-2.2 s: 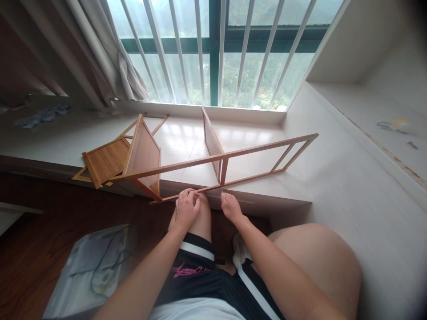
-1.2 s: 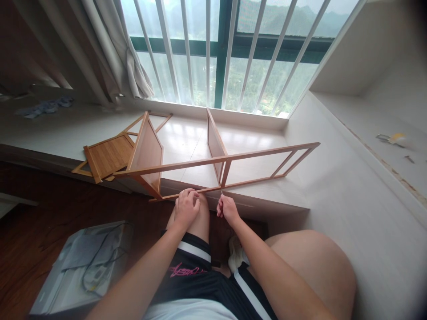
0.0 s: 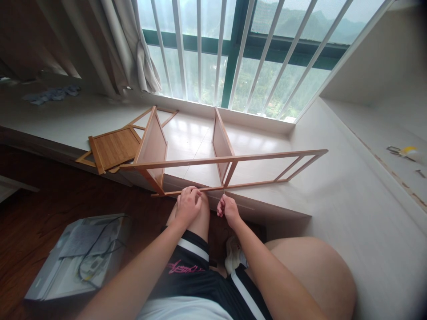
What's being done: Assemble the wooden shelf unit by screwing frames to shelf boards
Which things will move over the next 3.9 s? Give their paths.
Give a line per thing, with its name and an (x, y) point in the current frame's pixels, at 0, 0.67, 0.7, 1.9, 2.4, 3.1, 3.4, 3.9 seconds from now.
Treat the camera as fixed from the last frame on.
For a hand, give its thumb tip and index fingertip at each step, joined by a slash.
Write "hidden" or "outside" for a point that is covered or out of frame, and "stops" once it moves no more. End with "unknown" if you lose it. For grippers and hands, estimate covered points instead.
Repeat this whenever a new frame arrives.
small metal hex key: (224, 193) (224, 192) (224, 192) (224, 192) (214, 199) (240, 184) (238, 186) (238, 187)
left hand: (199, 199)/(201, 197) (199, 199)/(201, 197) (199, 199)/(201, 197) (199, 199)/(201, 197) (198, 198)/(200, 197) (192, 197)/(195, 198) (192, 196)/(193, 186) (195, 183)/(196, 177)
right hand: (224, 195)/(224, 205) (224, 194)/(223, 204) (224, 194)/(223, 204) (224, 194)/(224, 205) (215, 203)/(217, 214) (242, 191)/(239, 188) (239, 193)/(237, 190) (238, 193)/(235, 191)

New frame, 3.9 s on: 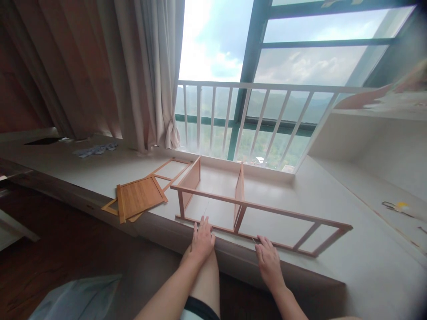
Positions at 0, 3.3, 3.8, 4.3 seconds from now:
small metal hex key: (256, 240) (246, 274) (251, 278) (251, 279)
slatted wooden shelf board: (140, 196) (286, 183) hidden hidden
left hand: (212, 234)/(212, 227) (293, 182)/(287, 182) unknown
right hand: (257, 248)/(253, 246) (252, 279)/(250, 280) (256, 283)/(258, 288) (256, 282)/(255, 286)

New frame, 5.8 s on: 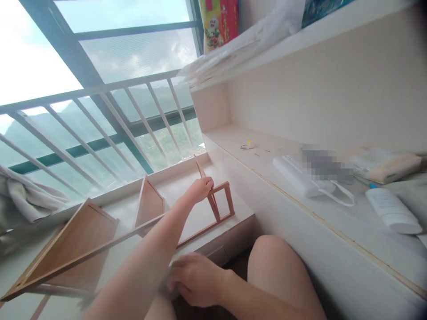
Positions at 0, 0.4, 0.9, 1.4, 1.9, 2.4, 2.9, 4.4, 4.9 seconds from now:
small screw: (258, 155) (258, 155) (251, 155) (244, 155) (236, 155) (212, 195) (215, 195) (213, 190) hidden
right hand: (181, 287)/(171, 292) (234, 174)/(225, 176) (254, 154)/(255, 154) (252, 152)/(252, 152) (234, 158)/(234, 158) (210, 198)/(211, 197) (214, 198)/(215, 197) (213, 196)/(214, 195) (218, 193)/(219, 208)

